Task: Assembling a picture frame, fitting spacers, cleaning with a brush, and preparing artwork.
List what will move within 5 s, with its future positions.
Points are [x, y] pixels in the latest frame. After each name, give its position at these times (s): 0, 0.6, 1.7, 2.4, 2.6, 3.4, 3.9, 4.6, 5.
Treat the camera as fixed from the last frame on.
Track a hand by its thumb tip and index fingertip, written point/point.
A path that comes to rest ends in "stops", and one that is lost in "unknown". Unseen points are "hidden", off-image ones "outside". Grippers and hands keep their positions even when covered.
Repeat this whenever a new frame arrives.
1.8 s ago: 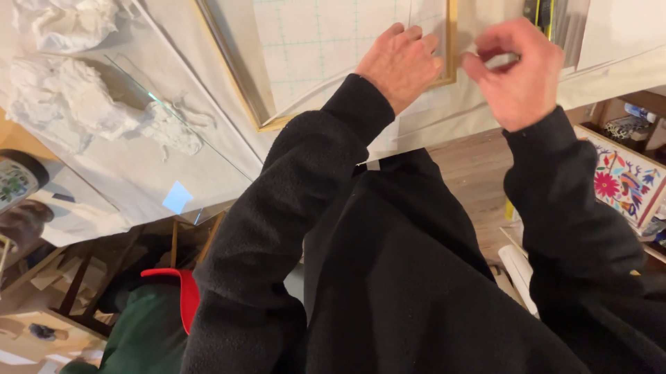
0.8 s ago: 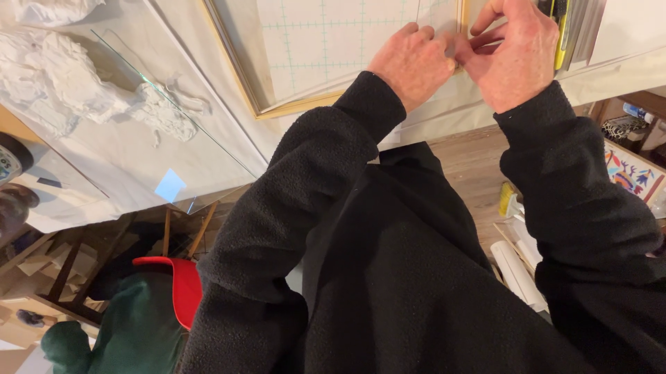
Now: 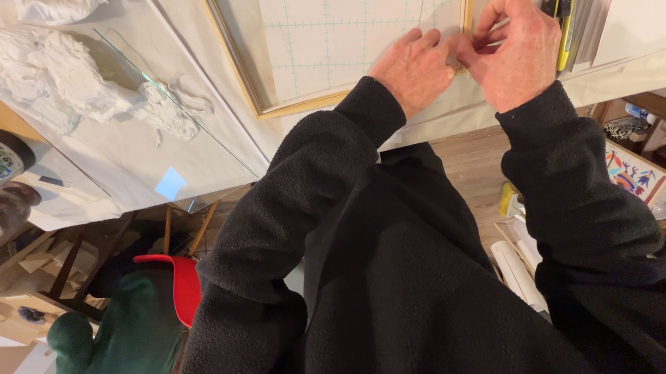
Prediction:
wooden picture frame with glass: [341, 21] [345, 18] [343, 28] [340, 33] [341, 32] [340, 21] [342, 12] [341, 3] outside
left hand: [433, 75]/[429, 73] [431, 74]/[434, 70] [286, 111]/[286, 103] [287, 112]/[283, 110] [288, 113]/[278, 104] [287, 110]/[280, 107] [290, 108]/[283, 107] [247, 66]/[225, 43] [249, 60]/[239, 45]
right hand: [467, 41]/[487, 37] [474, 59]/[474, 53] [419, 86]/[424, 79] [361, 100]/[364, 93] [325, 108]/[325, 102] [367, 95]/[359, 88] [437, 84]/[445, 79] [472, 10]/outside [476, 0]/outside

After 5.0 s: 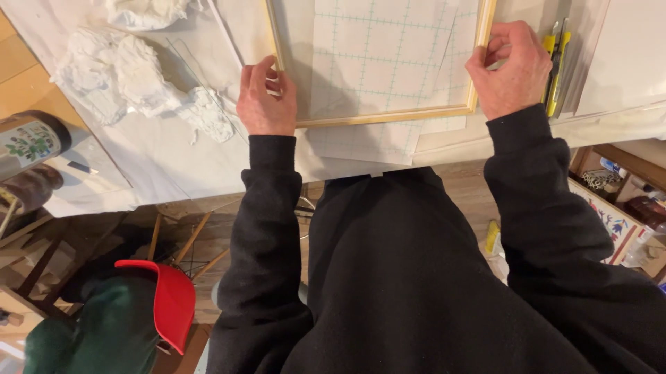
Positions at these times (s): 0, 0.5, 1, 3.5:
wooden picture frame with glass: [380, 33] [386, 36] [391, 43] [113, 293]
left hand: [282, 74]/[276, 60] [285, 72]/[279, 60] [292, 69]/[279, 51] [226, 306]/[312, 269]
right hand: [483, 49]/[493, 38] [485, 52]/[492, 42] [485, 52]/[492, 37] outside

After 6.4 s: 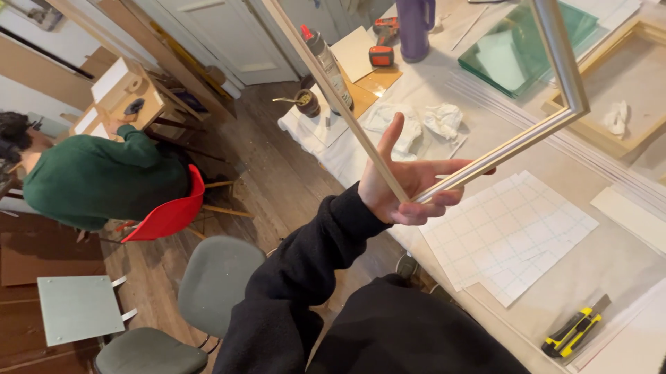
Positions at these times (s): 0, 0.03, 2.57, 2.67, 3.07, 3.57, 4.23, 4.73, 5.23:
wooden picture frame with glass: [421, 42] [422, 41] [459, 40] [462, 37] [465, 36] [479, 18] [502, 8] [507, 7] [513, 22]
flat brush with wooden handle: hidden hidden [608, 78] [609, 73] [614, 51] [621, 22] outside hidden hidden
left hand: [393, 111]/[491, 165] [392, 111]/[491, 166] [416, 85]/[525, 152] [414, 89]/[519, 146] [416, 88]/[520, 149] [427, 75]/[539, 140] [440, 78]/[560, 154] [447, 85]/[572, 168] [456, 92]/[573, 179]

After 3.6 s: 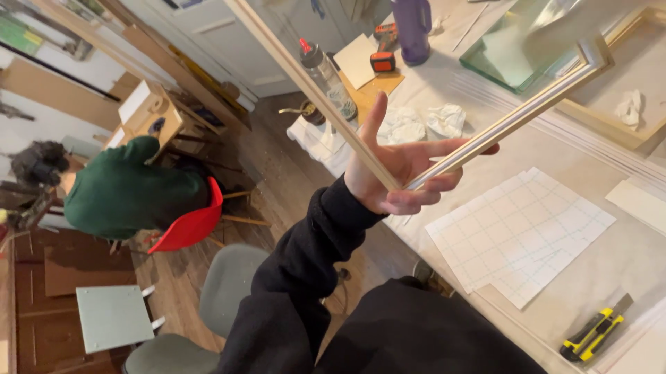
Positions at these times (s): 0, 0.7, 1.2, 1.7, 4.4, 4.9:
wooden picture frame with glass: [416, 36] [436, 26] [438, 25] [447, 37] [385, 51] [391, 55]
flat brush with wooden handle: [578, 21] outside hidden hidden hidden hidden
left hand: [377, 92]/[491, 145] [389, 93]/[509, 156] [395, 100]/[519, 169] [405, 106]/[523, 179] [345, 102]/[464, 148] [352, 101]/[468, 148]
right hand: outside/[648, 74] outside unknown

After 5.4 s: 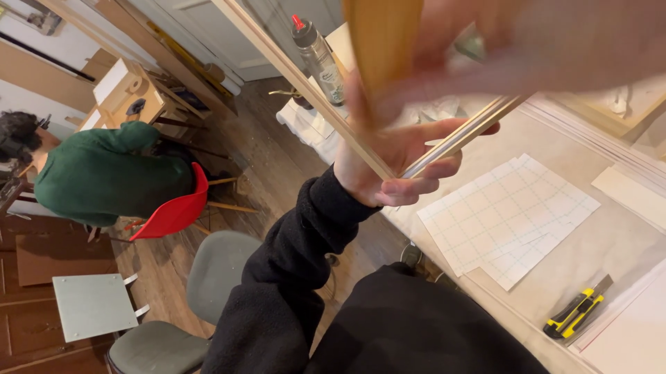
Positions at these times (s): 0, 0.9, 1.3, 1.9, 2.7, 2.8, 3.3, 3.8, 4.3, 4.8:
wooden picture frame with glass: [401, 26] [368, 18] [378, 10] [406, 31] [519, 179] [516, 182] [519, 185] [519, 181] [522, 177] [515, 195]
flat brush with wooden handle: [383, 57] [334, 69] hidden hidden [562, 281] [549, 280] [539, 260] [530, 247] [537, 246] [493, 185]
left hand: [360, 65]/[488, 109] [355, 68]/[447, 82] [346, 59]/[471, 105] [388, 92]/[485, 161] [459, 165]/[470, 212] [447, 167]/[459, 192] [458, 162]/[461, 167] [471, 173]/[463, 166] [474, 190]/[471, 164] [470, 205]/[476, 166]
right hand: [485, 148]/[456, 125] [438, 84]/[435, 73] unknown

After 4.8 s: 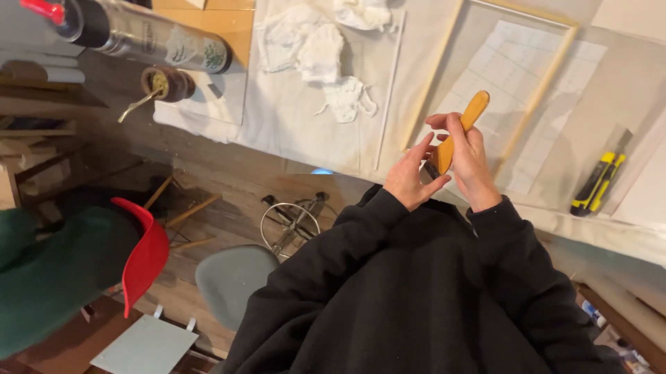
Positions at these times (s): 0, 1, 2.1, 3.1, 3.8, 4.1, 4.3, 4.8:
flat brush with wooden handle: [456, 137] [413, 42] [427, 66] stops
yellow and black utility knife: [600, 178] [619, 196] outside outside [383, 115] [520, 216] outside outside
long white spacer strip: outside outside outside [609, 235] [378, 166] [396, 126] [412, 130] [412, 130]
left hand: [448, 180]/[431, 133] [417, 75]/[400, 49] [614, 249]/[627, 236] [542, 235]/[547, 227] [370, 221]/[365, 218] [394, 196]/[385, 186] [466, 198]/[462, 180] [629, 232]/[601, 194]
right hand: [456, 115]/[434, 123] [596, 214]/[634, 208] outside outside [384, 114]/[383, 115] [512, 218]/[508, 199] [660, 272]/outside outside

